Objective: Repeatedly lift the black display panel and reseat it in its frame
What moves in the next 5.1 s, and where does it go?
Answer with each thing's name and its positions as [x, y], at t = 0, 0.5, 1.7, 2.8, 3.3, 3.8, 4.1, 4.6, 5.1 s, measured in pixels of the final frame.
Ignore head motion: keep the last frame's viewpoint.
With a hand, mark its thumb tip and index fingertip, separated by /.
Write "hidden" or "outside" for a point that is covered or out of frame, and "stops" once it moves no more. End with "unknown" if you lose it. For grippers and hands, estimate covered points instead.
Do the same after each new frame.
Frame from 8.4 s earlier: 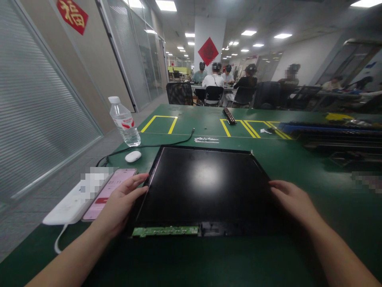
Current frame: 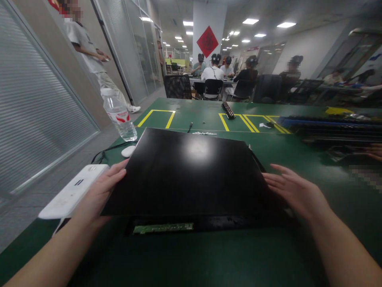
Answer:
black display panel: [195, 172] [203, 178] [205, 176] [205, 177] [205, 176] [205, 177] [207, 179] stops
left hand: [136, 170]/[139, 158] [154, 182]/[151, 167] [154, 186]/[154, 166] [157, 185]/[155, 168] [157, 186]/[154, 169] [155, 184]/[153, 169] [155, 188]/[154, 174] [155, 190]/[155, 177] [154, 191]/[154, 178]
right hand: [279, 174]/[271, 166] [277, 174]/[274, 170] [270, 176]/[268, 174] [266, 178]/[265, 178] [267, 179]/[266, 179] [269, 179]/[266, 178] stops

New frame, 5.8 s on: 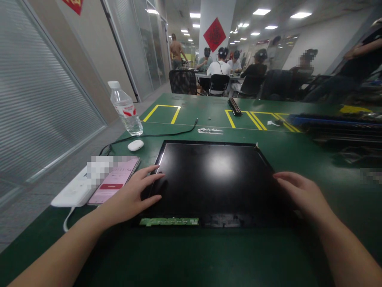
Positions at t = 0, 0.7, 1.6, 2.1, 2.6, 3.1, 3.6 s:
left hand: [161, 196]/[166, 177] [155, 211]/[170, 187] [156, 210]/[171, 192] [156, 185]/[157, 175] [153, 184]/[158, 173] [150, 182]/[159, 173] [152, 181]/[160, 170]
right hand: [277, 178]/[273, 178] [266, 184]/[257, 177] [266, 184]/[258, 179] [276, 182]/[272, 178] [280, 184]/[271, 179] stops

